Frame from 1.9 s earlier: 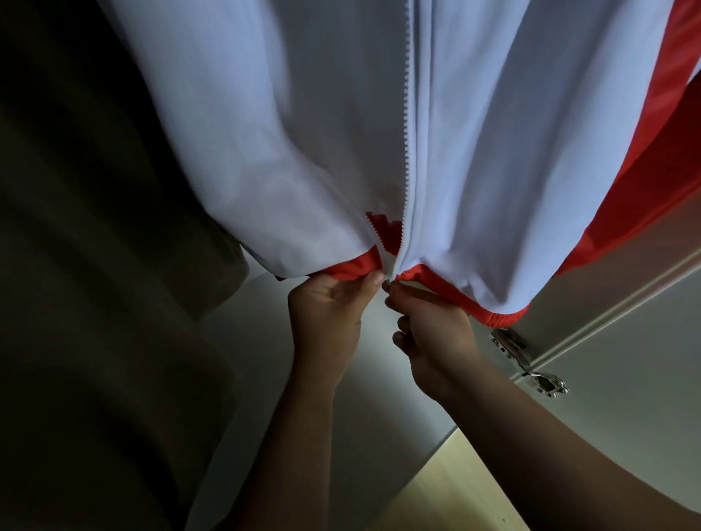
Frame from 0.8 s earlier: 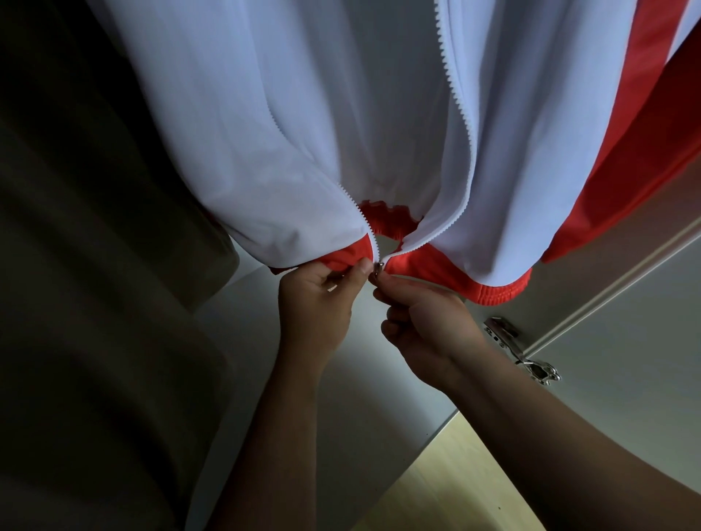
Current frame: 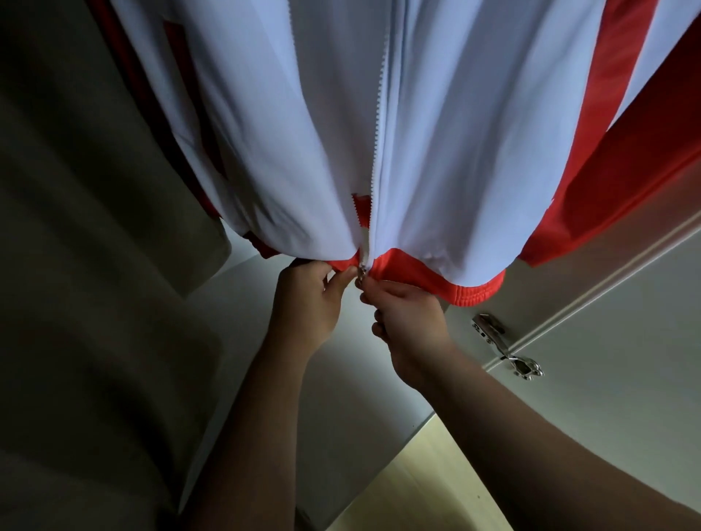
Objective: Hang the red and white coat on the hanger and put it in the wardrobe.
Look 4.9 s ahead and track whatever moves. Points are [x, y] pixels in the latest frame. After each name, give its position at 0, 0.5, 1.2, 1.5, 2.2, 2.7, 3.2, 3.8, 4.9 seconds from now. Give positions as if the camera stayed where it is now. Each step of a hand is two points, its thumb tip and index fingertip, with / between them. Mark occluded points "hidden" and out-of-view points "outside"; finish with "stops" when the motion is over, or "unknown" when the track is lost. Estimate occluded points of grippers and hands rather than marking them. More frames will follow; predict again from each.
red and white jacket: [383, 109] [363, 85] outside outside outside hidden hidden hidden outside
left hand: [352, 269]/[344, 270] [331, 262]/[329, 270] [339, 216]/[295, 206] [314, 160]/[309, 174] outside outside outside unknown
right hand: [364, 280]/[358, 288] [343, 245]/[332, 250] [322, 144]/[311, 173] [304, 97]/[295, 116] outside unknown

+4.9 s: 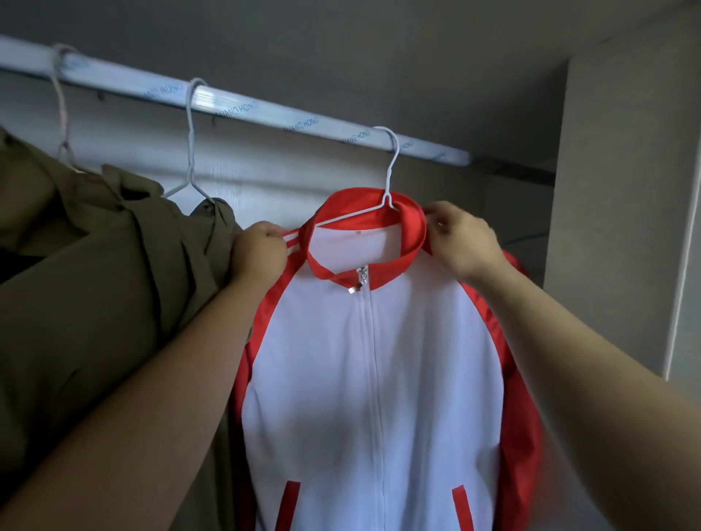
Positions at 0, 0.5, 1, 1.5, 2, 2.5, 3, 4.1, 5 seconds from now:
red and white jacket: [378, 389] [355, 374] [354, 362] [356, 366] [357, 363] [365, 367] [386, 361] [370, 380] [359, 383]
left hand: [270, 240]/[282, 236] [245, 218]/[258, 227] [262, 230]/[267, 244] [294, 226]/[302, 224] [318, 195]/[314, 218] [318, 196]/[310, 225] [358, 224]/[352, 227] [257, 225]/[263, 242] [250, 225]/[258, 241]
right hand: [430, 221]/[421, 212] [423, 223]/[409, 225] [422, 224]/[411, 228] [421, 224]/[411, 226] [415, 226]/[409, 234] [462, 247]/[463, 263] [442, 196]/[447, 196] [527, 271]/[532, 299] [536, 289]/[535, 297]

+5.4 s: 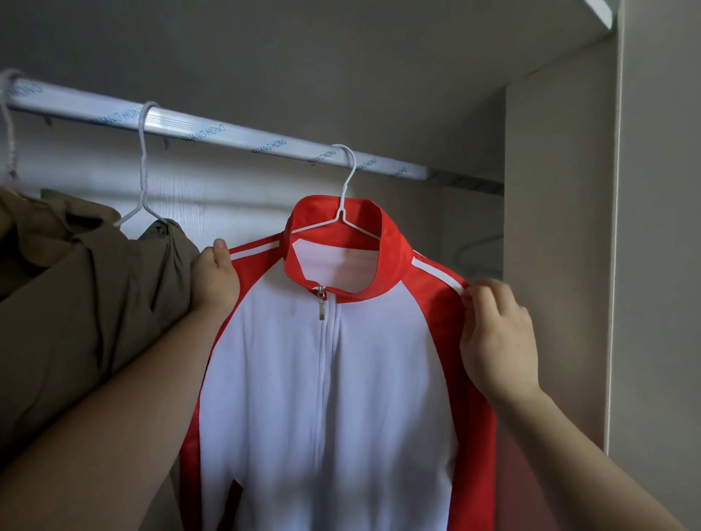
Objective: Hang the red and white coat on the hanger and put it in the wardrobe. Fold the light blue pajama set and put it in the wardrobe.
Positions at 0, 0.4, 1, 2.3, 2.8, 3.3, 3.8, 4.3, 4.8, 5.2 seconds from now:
red and white jacket: [334, 389] [344, 386] [356, 381] [355, 380] [352, 291] [435, 162] hidden hidden hidden hidden
white wire hanger: [341, 212] [341, 212] [346, 211] [321, 181] [330, 99] hidden hidden hidden hidden hidden
left hand: [214, 239]/[224, 264] [203, 263]/[212, 282] [232, 263]/[241, 263] [316, 189]/[314, 205] [308, 195]/[306, 214] [366, 174]/[360, 181] unknown
right hand: [478, 303]/[473, 300] [478, 272]/[468, 282] [442, 246]/[449, 260] [374, 247]/[380, 263] [371, 265]/[364, 261] [519, 223]/[505, 246] unknown

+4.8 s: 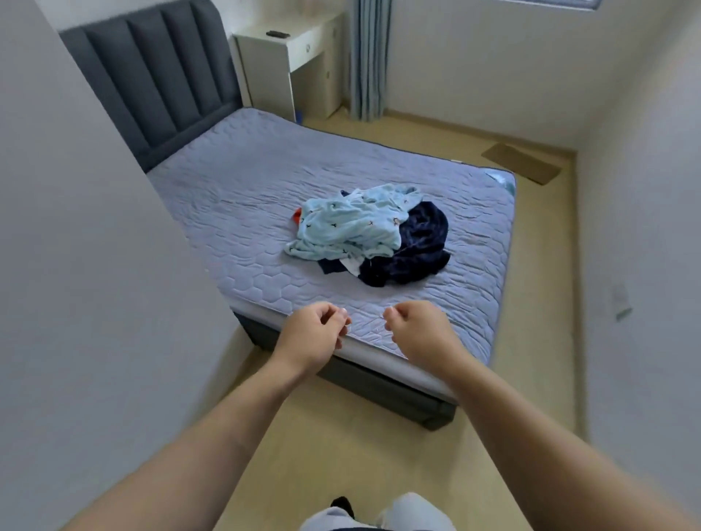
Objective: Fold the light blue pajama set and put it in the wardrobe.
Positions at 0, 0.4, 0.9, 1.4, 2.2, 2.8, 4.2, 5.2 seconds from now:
light blue penguin pajama top: [345, 230] [345, 230] [345, 230] [350, 226] [324, 223] [316, 234] [426, 215] [411, 210]
left hand: [341, 310]/[347, 326] [351, 245]/[349, 253] [337, 223]/[337, 228] [332, 244]/[333, 248] [331, 245]/[311, 239] [313, 182]/[306, 193] [398, 113]/[399, 105] [366, 129]/[371, 136]
right hand: [389, 306]/[394, 329] [387, 246]/[385, 257] [373, 235]/[375, 238] [372, 237]/[371, 238] [321, 216]/[325, 222] [347, 230]/[349, 232] [504, 118]/[487, 113] [494, 168]/[497, 173]

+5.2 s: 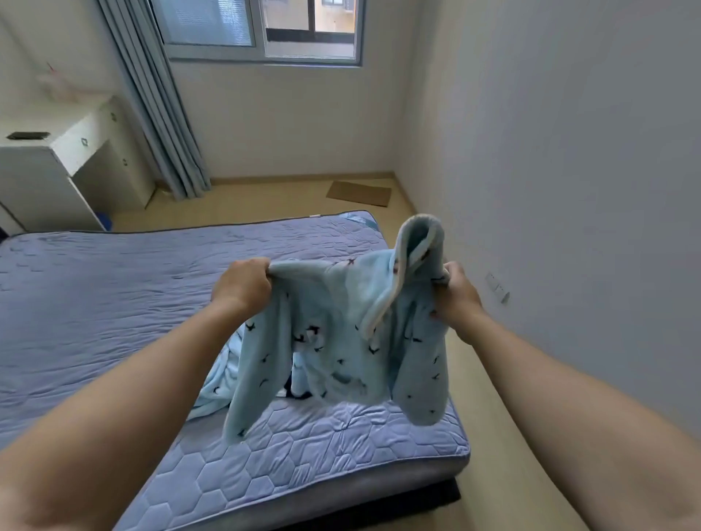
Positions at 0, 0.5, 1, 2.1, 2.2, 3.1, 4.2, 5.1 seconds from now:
light blue penguin pajama top: [340, 328] [359, 305] [374, 413] [351, 397] [354, 393] [358, 367] [351, 354] [347, 359]
left hand: [254, 275]/[264, 280] [248, 257]/[255, 258] [275, 313]/[280, 320] [274, 366]/[268, 379] [277, 362]/[271, 373] [333, 325]/[331, 340] [396, 349]/[388, 351] [388, 363]/[383, 362]
right hand: [431, 277]/[434, 279] [453, 278]/[459, 275] [470, 322]/[481, 326] [413, 346]/[415, 342] [411, 340]/[413, 338] [356, 326]/[362, 334] [412, 338]/[415, 340] [412, 366]/[411, 366]

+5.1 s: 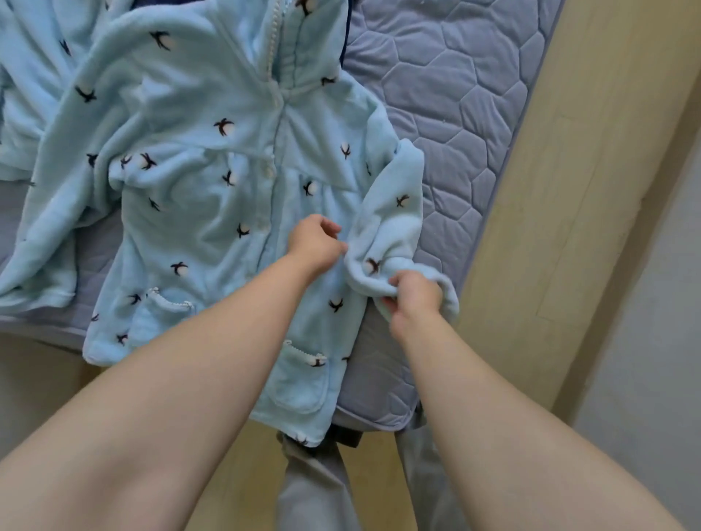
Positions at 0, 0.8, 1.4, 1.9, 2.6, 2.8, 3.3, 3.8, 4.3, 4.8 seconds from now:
light blue penguin pajama top: [246, 203] [240, 214] [240, 215] [233, 220] [234, 235] [235, 235] [236, 233] [234, 235] [216, 225] [209, 198]
left hand: [346, 245]/[338, 235] [253, 291]/[257, 287] [277, 264]/[259, 275] [194, 310]/[175, 306] [176, 328]/[170, 346] [198, 342]/[189, 343] [201, 345]/[198, 360] [191, 367]/[174, 368] [124, 316]/[113, 326] [38, 224]/[26, 222]
right hand: [391, 280]/[393, 272] [330, 272]/[334, 275] [361, 260]/[359, 254] [341, 268]/[381, 246] [340, 282]/[376, 270] [339, 285]/[366, 263] [311, 271]/[302, 231] [277, 282]/[271, 255] [188, 266]/[195, 254] [160, 216]/[162, 204]

